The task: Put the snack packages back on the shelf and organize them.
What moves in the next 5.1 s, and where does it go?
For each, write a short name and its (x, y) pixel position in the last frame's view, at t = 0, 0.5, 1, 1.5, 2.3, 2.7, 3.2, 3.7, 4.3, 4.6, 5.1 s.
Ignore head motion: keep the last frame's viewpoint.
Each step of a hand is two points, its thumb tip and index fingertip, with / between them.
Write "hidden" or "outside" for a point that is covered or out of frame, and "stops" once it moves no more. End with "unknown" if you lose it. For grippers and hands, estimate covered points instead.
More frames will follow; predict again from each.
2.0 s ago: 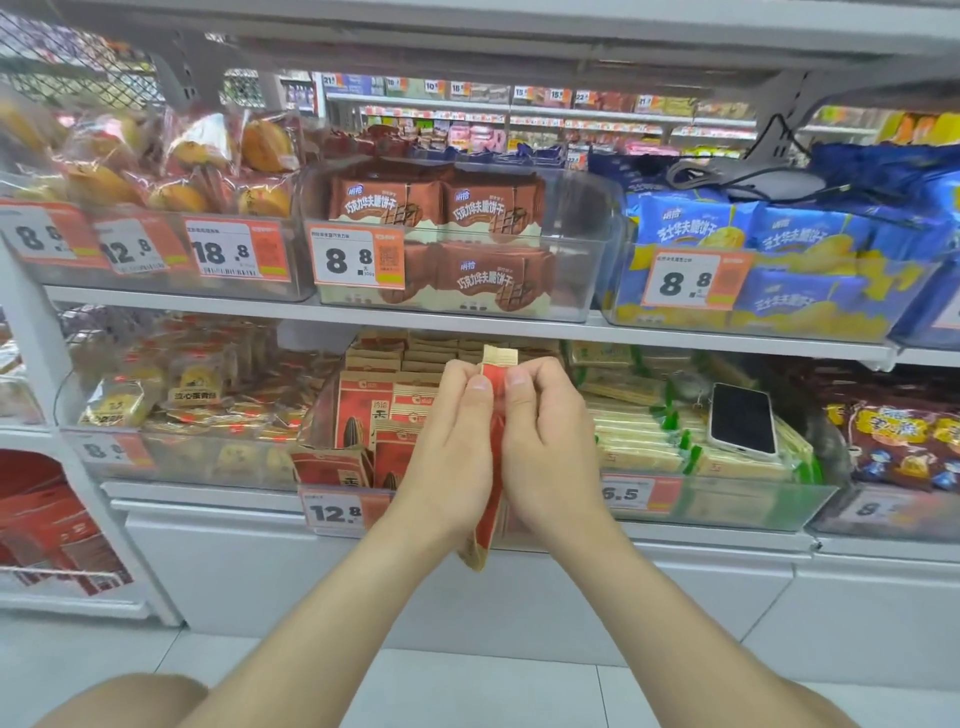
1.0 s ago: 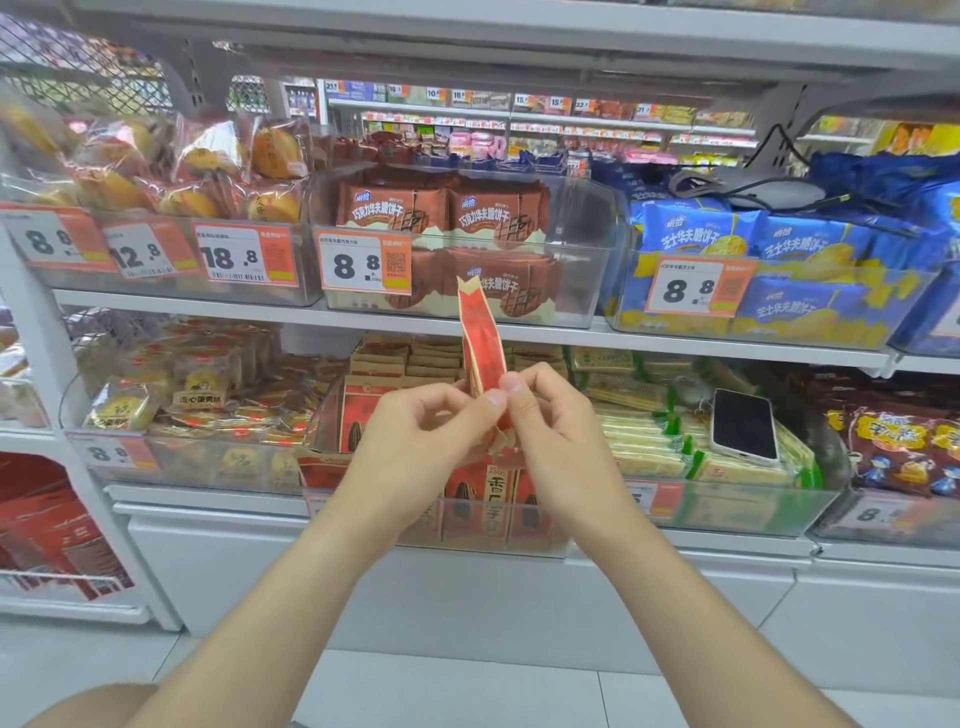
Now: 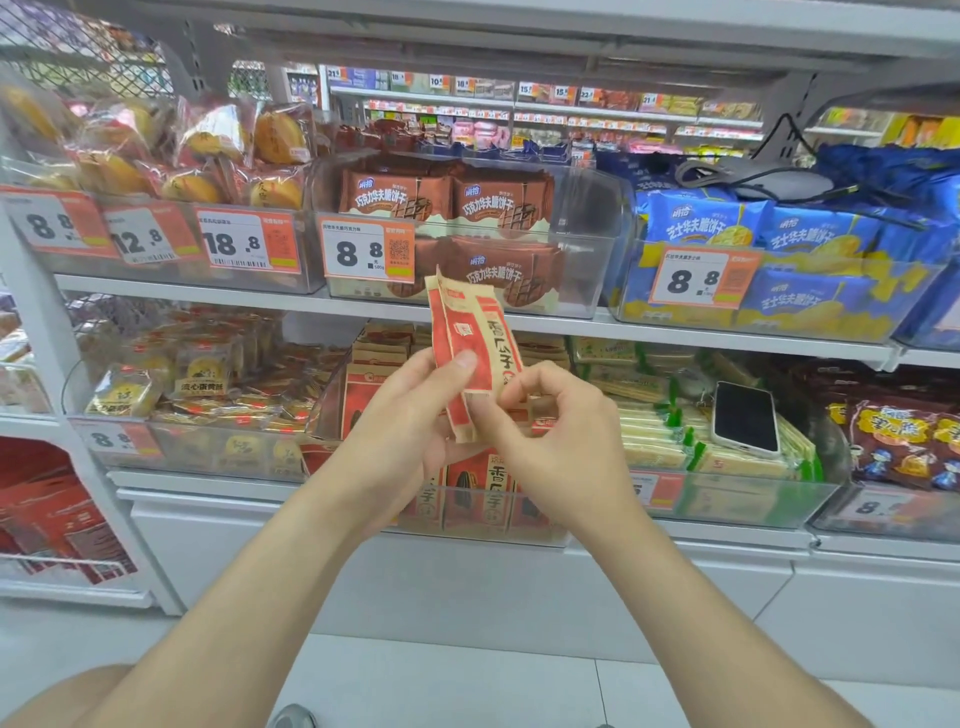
red and tan sunflower seed packet: (471, 360) (474, 348) (446, 411) (515, 441) (525, 445) (526, 443) (465, 386) (510, 364) (514, 369) (488, 347) (493, 348)
left hand: (470, 369)/(489, 349) (455, 371)/(481, 346) (407, 345)/(451, 360) (487, 379)/(513, 377) (518, 384)/(489, 392) (509, 374)/(519, 398) (438, 330)/(426, 371) (531, 413)/(487, 417) (501, 408)/(497, 410) (505, 376)/(479, 396) (500, 382)/(468, 373)
right hand: (480, 396)/(504, 412) (510, 387)/(494, 386) (478, 464)/(487, 456) (538, 367)/(513, 376) (551, 350)/(527, 390) (567, 343)/(540, 386) (494, 402)/(487, 401) (530, 369)/(521, 401) (529, 366)/(524, 402) (516, 382)/(499, 384) (522, 378)/(516, 400)

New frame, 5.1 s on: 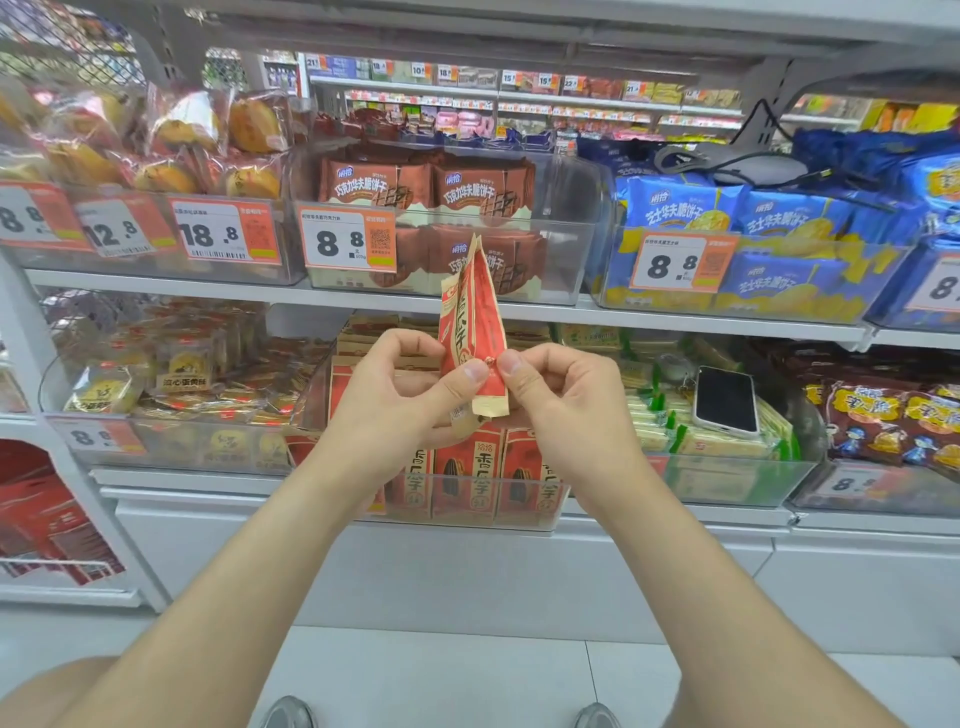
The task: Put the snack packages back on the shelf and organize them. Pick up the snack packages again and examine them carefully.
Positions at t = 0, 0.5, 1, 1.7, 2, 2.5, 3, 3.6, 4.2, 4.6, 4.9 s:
red and tan sunflower seed packet: (474, 333) (463, 420) (466, 421) (484, 430) (452, 401) (359, 344) (317, 395) (329, 424) hidden hidden hidden
red and tan sunflower seed packet: (345, 393) (345, 393) (345, 393) (345, 393) (345, 393) (345, 393) (345, 393) (345, 393) (343, 396) (349, 329) (421, 338)
left hand: (481, 366)/(451, 359) (474, 346)/(460, 366) (468, 352)/(483, 370) (469, 381)/(486, 440) (430, 350)/(430, 414) (307, 396)/(302, 427) (316, 428)/(320, 443) (313, 450)/(333, 422) (319, 443)/(348, 418) (297, 404)/(335, 407) (331, 356)/(365, 360)
right hand: (503, 363)/(498, 385) (485, 372)/(486, 420) (505, 360)/(482, 387) (504, 349)/(513, 331) (469, 348)/(485, 328) (383, 317)/(394, 310) (330, 369)/(323, 374) (349, 389)/(364, 420) (364, 375)/(353, 376) (389, 298)/(383, 292) (465, 281)/(467, 259)

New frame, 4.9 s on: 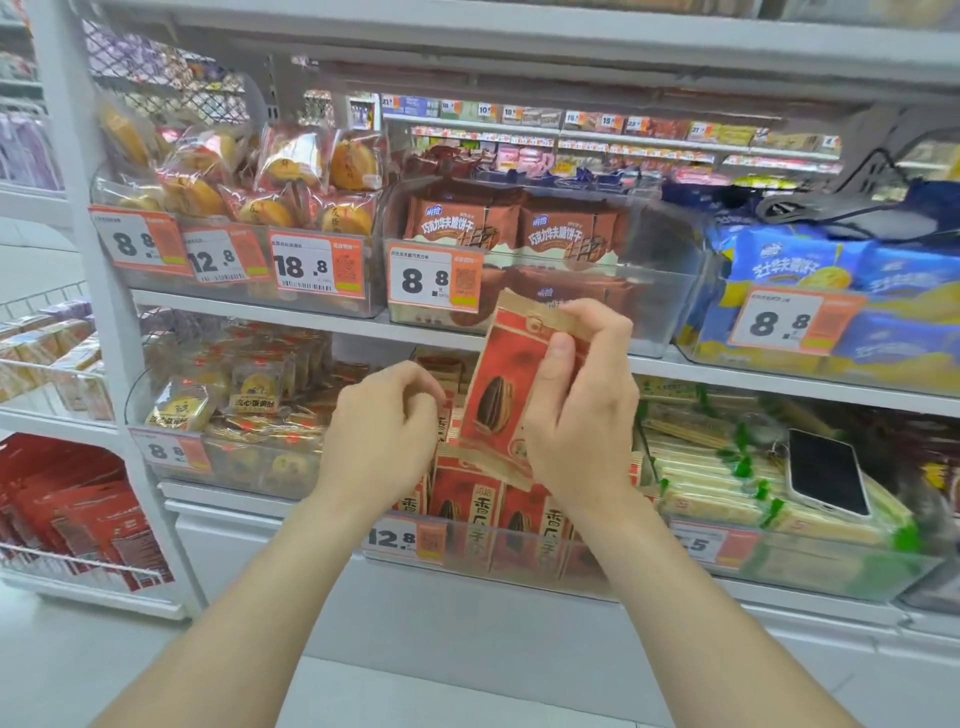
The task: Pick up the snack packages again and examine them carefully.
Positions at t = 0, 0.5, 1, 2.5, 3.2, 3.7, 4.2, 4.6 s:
red and tan sunflower seed packet: (513, 390) (552, 464) (583, 488) (583, 376) (577, 371) (558, 374) (545, 473) (583, 488)
left hand: (411, 398)/(445, 405) (543, 389)/(526, 379) (594, 410)/(581, 434) (559, 436)/(572, 450) (569, 410)/(574, 382) (536, 401)/(555, 382) (515, 399)/(559, 416) (547, 427)/(582, 420)
right hand: (566, 334)/(568, 310) (613, 394)/(583, 402) (595, 412)/(575, 431) (598, 396)/(570, 437) (546, 448)/(580, 438) (596, 439)/(584, 412) (550, 477)/(541, 475) (639, 404)/(590, 423)

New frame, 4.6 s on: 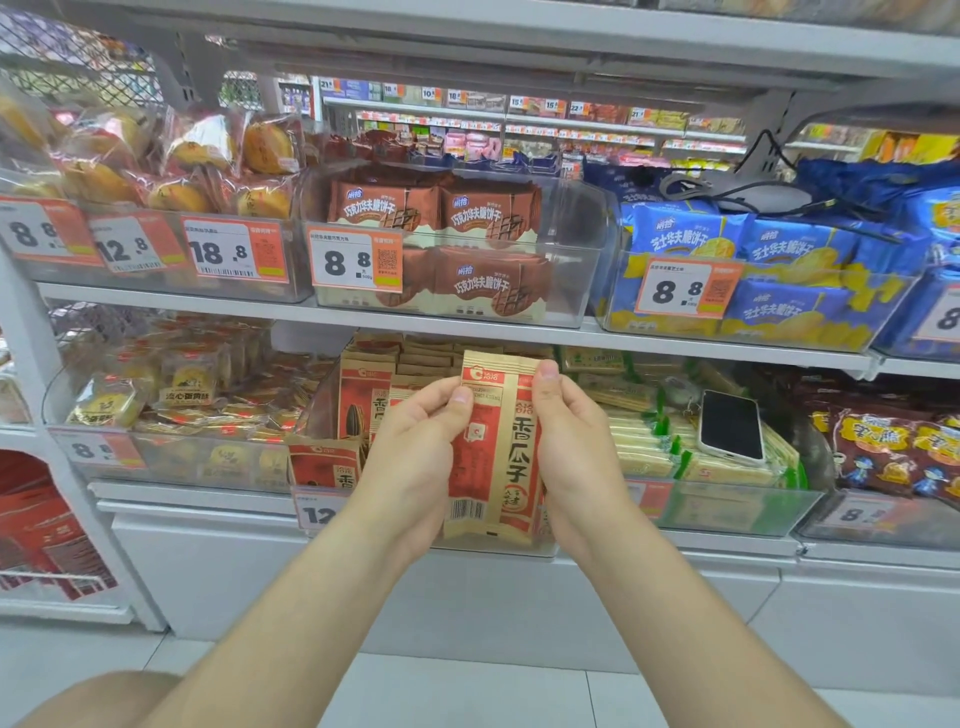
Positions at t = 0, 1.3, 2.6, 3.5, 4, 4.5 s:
red and tan sunflower seed packet: (495, 447) (499, 443) (487, 381) (473, 356) (449, 394) (475, 447)
left hand: (462, 394)/(496, 386) (486, 384)/(492, 411) (481, 416)/(485, 444) (484, 390)/(468, 399) (465, 359)/(433, 393) (487, 381)/(469, 412)
right hand: (544, 368)/(503, 389) (546, 356)/(526, 388) (502, 376)/(501, 409) (502, 381)/(494, 406) (481, 420)/(483, 445) (515, 381)/(496, 416)

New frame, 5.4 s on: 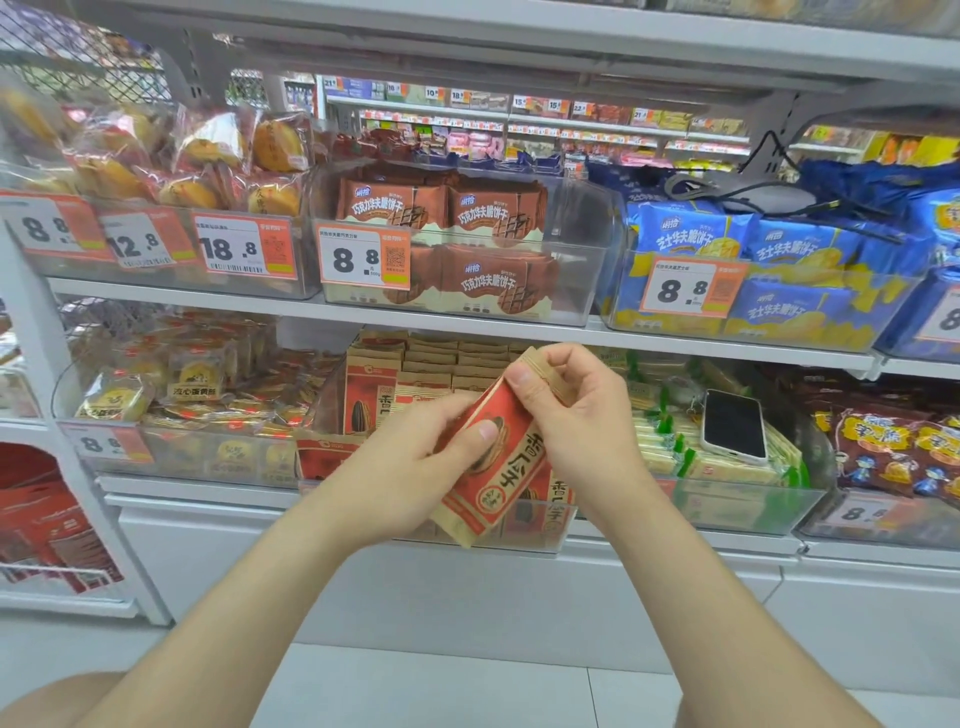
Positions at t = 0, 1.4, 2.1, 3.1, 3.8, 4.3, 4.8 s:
red and tan sunflower seed packet: (502, 447) (353, 419) hidden hidden hidden hidden hidden
red and tan sunflower seed packet: (369, 395) (369, 395) (357, 392) (363, 348) (496, 432) (499, 447) (515, 435)
left hand: (493, 425)/(512, 428) (318, 428)/(332, 427) (313, 461)/(325, 447) (323, 427)/(348, 430) (472, 365)/(482, 365) (496, 352)/(494, 375) (507, 354)/(522, 382)
right hand: (514, 369)/(522, 375) (372, 397)/(372, 428) (363, 382)/(354, 386) (397, 325)/(379, 319) (514, 357)/(522, 319) (514, 365)/(500, 369) (538, 348)/(519, 363)

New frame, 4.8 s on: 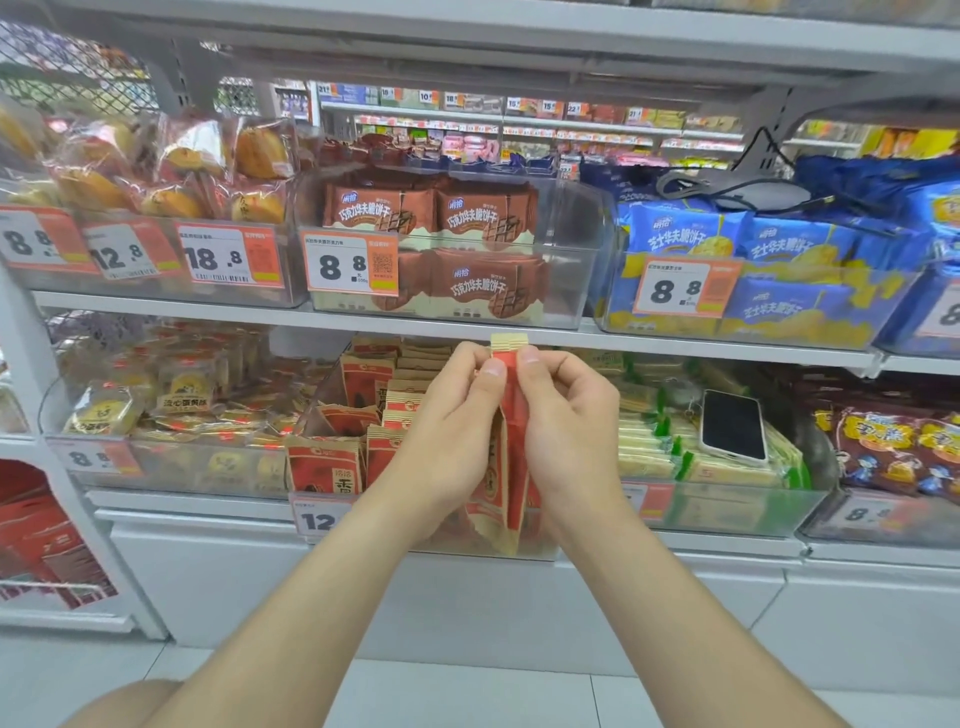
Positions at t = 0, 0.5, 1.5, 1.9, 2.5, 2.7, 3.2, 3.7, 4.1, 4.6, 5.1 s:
red and tan sunflower seed packet: (506, 443) (431, 395) (476, 367) (440, 358) (438, 358) (433, 372) (456, 446) (477, 459) (483, 467) (484, 465) (417, 424)
left hand: (494, 360)/(511, 389) (403, 332)/(430, 355) (466, 387)/(487, 421) (420, 391)/(444, 359) (409, 378)/(440, 359) (400, 375)/(442, 369) (430, 394)/(470, 406) (437, 393)/(434, 393) (496, 414)/(451, 412) (461, 401)/(469, 411) (398, 358)/(393, 393)
right hand: (527, 353)/(507, 369) (431, 425)/(440, 395) (497, 370)/(490, 417) (445, 393)/(468, 390) (484, 410)/(498, 370) (478, 426)/(491, 379) (495, 381)/(476, 397) (510, 385)/(488, 404) (503, 379)/(488, 413) (519, 367)/(500, 409) (429, 460)/(425, 428)

